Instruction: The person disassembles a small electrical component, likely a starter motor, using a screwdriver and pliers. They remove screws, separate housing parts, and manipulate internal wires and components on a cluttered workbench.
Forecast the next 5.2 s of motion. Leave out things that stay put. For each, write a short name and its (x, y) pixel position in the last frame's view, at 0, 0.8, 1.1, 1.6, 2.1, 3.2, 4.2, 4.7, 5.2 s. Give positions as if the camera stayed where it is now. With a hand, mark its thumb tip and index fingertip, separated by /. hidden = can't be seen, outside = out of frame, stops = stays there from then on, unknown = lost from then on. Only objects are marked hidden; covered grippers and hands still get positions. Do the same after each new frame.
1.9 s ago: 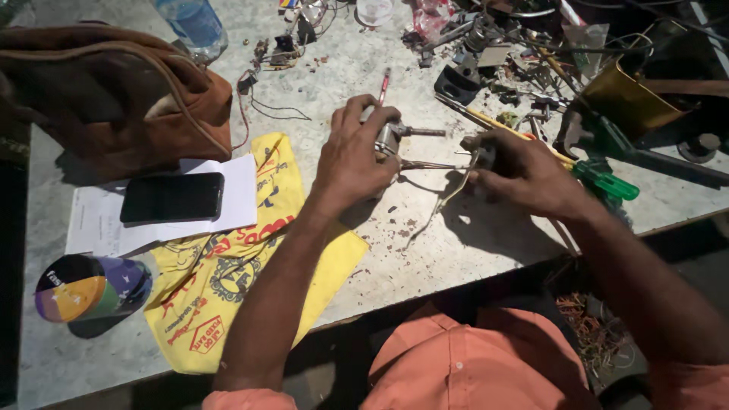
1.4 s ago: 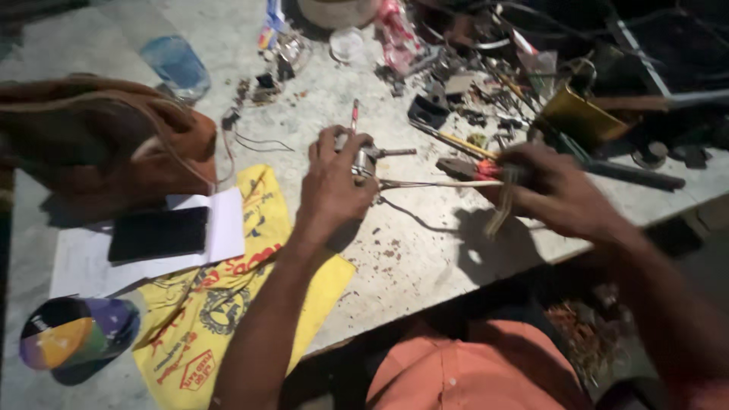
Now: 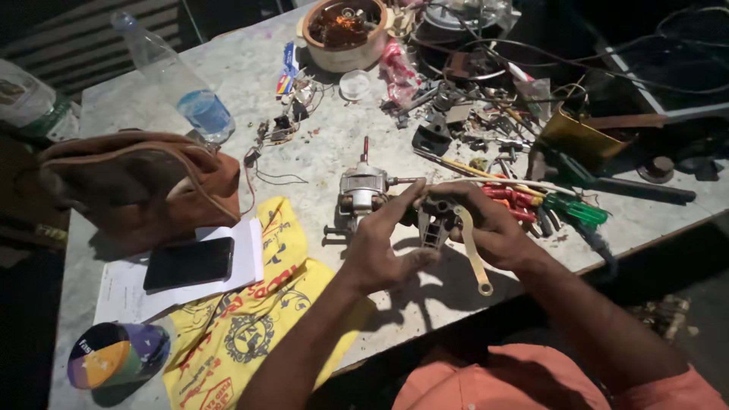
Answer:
dark grey plastic mounting bracket: (435, 221) (411, 197) (410, 195) (408, 204) (392, 176) (365, 167) (321, 177) stops
cream plastic link arm: (473, 251) (459, 209) (458, 205) (447, 217) (432, 196) (401, 194) (347, 224) stops
long yellow screwdriver with green handle: (533, 195) (533, 195) (533, 195) (533, 195) (530, 172) (603, 191) (446, 250) stops
left hand: (442, 263)/(419, 179) (433, 229)/(401, 170) (435, 227)/(400, 171) (437, 235)/(414, 174) (416, 203)/(381, 164) (368, 192)/(354, 156) (329, 177)/(343, 163) (335, 178)/(360, 172) (341, 180)/(359, 180)
right hand: (443, 231)/(429, 184) (516, 212)/(510, 183) (524, 217)/(516, 193) (539, 218)/(542, 195) (570, 164)/(577, 140) (658, 222)/(652, 206) (507, 305)/(493, 273) (509, 301)/(493, 269) (518, 304)/(499, 270)

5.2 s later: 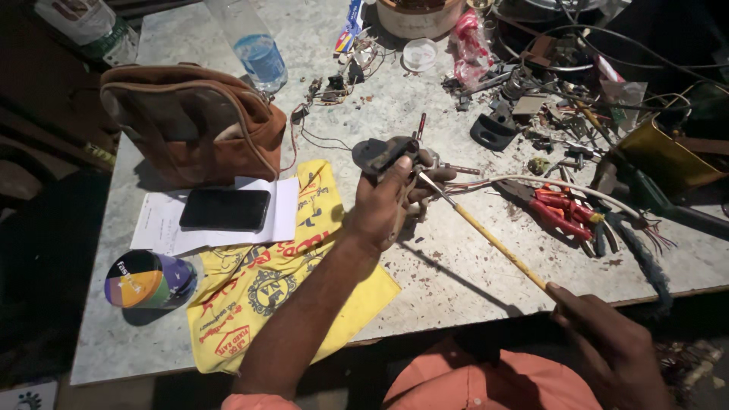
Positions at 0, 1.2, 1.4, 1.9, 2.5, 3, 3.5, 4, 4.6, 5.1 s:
dark grey plastic mounting bracket: (385, 155) (377, 157) (381, 158) (379, 160) (376, 165) (367, 163) (360, 160) (359, 158) (354, 160) (351, 159)
cream plastic link arm: (399, 208) hidden hidden hidden hidden (384, 221) (380, 219) (375, 218) stops
long yellow screwdriver with green handle: (509, 254) (532, 263) (532, 266) (522, 256) (524, 260) (521, 269) (516, 260) (525, 263) (516, 248) (522, 253)
left hand: (405, 157)/(425, 161) (405, 164)/(420, 160) (407, 167)/(425, 166) (407, 166)/(414, 150) (397, 180)/(405, 149) (377, 167)/(405, 152) (369, 160)/(397, 148) (366, 158)/(395, 147) (366, 156)/(395, 149) (363, 159)/(389, 150)
right hand: (566, 326)/(553, 286) (598, 327)/(592, 303) (592, 320)/(578, 292) (579, 335)/(570, 282) (585, 346)/(575, 288) (593, 319)/(576, 316) (574, 318)/(571, 289) (584, 321)/(585, 292) (580, 330)/(577, 280) (593, 283)/(579, 285)

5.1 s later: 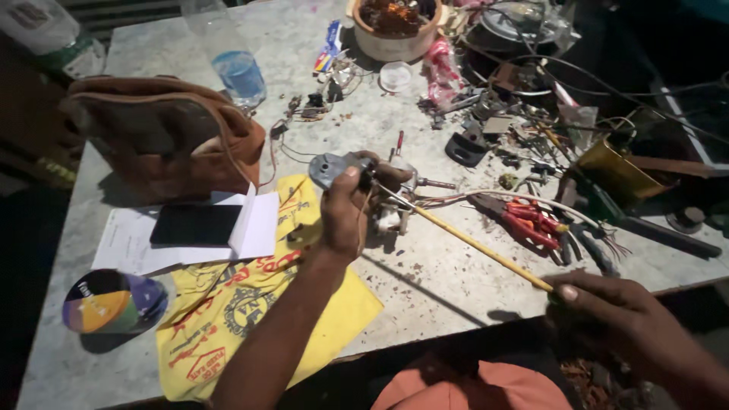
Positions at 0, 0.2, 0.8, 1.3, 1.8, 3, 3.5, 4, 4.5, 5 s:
dark grey plastic mounting bracket: (339, 171) (331, 170) (320, 168) (326, 166) (319, 165) (474, 156) (453, 163) (449, 178) (431, 175) (426, 173)
cream plastic link arm: (362, 225) (361, 224) (358, 221) (361, 216) (356, 206) hidden hidden hidden hidden hidden
long yellow screwdriver with green handle: (501, 261) (501, 251) (496, 249) (495, 249) (492, 244) (593, 254) (602, 233) (567, 217) stops
left hand: (352, 171)/(376, 163) (347, 169)/(371, 160) (332, 165)/(358, 158) (334, 164)/(365, 158) (329, 163)/(368, 156) (505, 146)/(505, 142) (460, 153)/(491, 146) (454, 188)/(478, 153) (456, 182)/(455, 148) (429, 168)/(459, 151)
right hand: (566, 286)/(553, 290) (561, 291)/(560, 283) (550, 283)/(542, 279) (543, 296)/(553, 257) (542, 287)/(548, 250) (671, 305)/(697, 276) (654, 276)/(670, 254) (490, 186)/(490, 202) (464, 173)/(466, 183) (459, 178)/(462, 177)

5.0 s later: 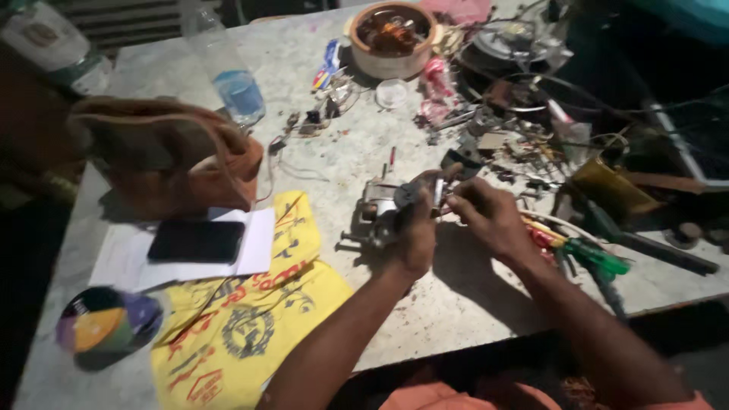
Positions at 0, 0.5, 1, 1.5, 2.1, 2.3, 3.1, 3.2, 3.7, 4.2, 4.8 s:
silver electric motor with white cable: (380, 207) (380, 207) (380, 207) (380, 207) (380, 207) (380, 207) (417, 192) (417, 194) (398, 203) (391, 201) (382, 206)
dark grey plastic mounting bracket: (415, 192) (420, 191) (367, 161) (378, 169) (472, 187) (550, 135) hidden hidden hidden hidden hidden
cream plastic link arm: hidden (434, 259) (427, 252) (458, 218) (466, 223) stops
left hand: (416, 189)/(447, 170) (413, 186)/(444, 162) (340, 173)/(397, 138) (331, 161)/(398, 150) (474, 213)/(473, 168) (473, 199)/(455, 148) (473, 210)/(452, 152) (473, 204)/(447, 152) (439, 187)/(407, 151) (415, 219)/(392, 181) (389, 224)/(373, 173)
right hand: (447, 197)/(451, 196) (456, 195)/(456, 184) (446, 265)/(437, 248) (470, 241)/(454, 220) (484, 201)/(489, 168) (546, 156)/(560, 110) unknown

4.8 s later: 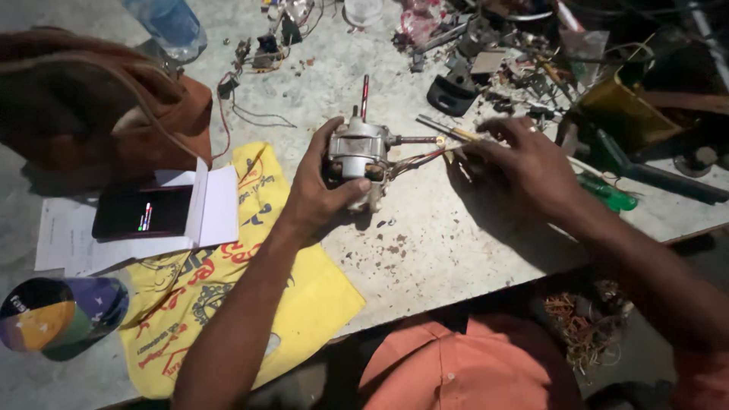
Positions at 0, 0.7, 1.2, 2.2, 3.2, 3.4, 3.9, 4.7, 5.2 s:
silver electric motor with white cable: (359, 156) (348, 154) (345, 166) (339, 150) (329, 170) (328, 173) (333, 179) (350, 185) (358, 190)
left hand: (366, 186)/(343, 119) (356, 173)/(317, 137) (314, 156)/(327, 157) (370, 200)/(346, 163) (361, 207)/(343, 158) (366, 209)/(345, 158) (372, 220)/(347, 158) (390, 225)/(368, 171) (403, 251)/(361, 169)
right hand: (484, 164)/(462, 145) (433, 132)/(425, 121) (385, 179)/(371, 146) (365, 127)/(390, 138) (372, 111)/(385, 150) (372, 119)/(377, 148) (382, 161)/(375, 151) (386, 123)/(377, 131) (427, 155)/(417, 132)

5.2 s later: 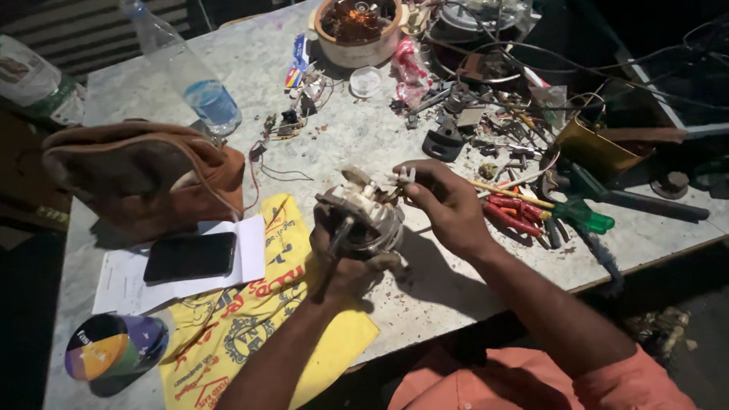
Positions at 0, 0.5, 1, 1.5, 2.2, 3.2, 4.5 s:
silver electric motor with white cable: (360, 219) (364, 211) (356, 200) (358, 213) (361, 215) (381, 209) (368, 233)
red-handled pliers: (509, 219) (509, 219) (501, 205) (475, 226) (477, 230) (503, 220) (441, 252)
left hand: (395, 261)/(361, 202) (394, 247)/(373, 221) (386, 225)/(370, 214) (391, 245)/(378, 238) (384, 224)/(390, 242) (358, 213)/(406, 233) (321, 215)/(353, 189)
right hand: (407, 187)/(399, 172) (489, 252)/(496, 230) (517, 227)/(529, 215) (489, 247)/(505, 242) (492, 257)/(505, 239) (556, 218)/(558, 217) (452, 286)/(432, 257)

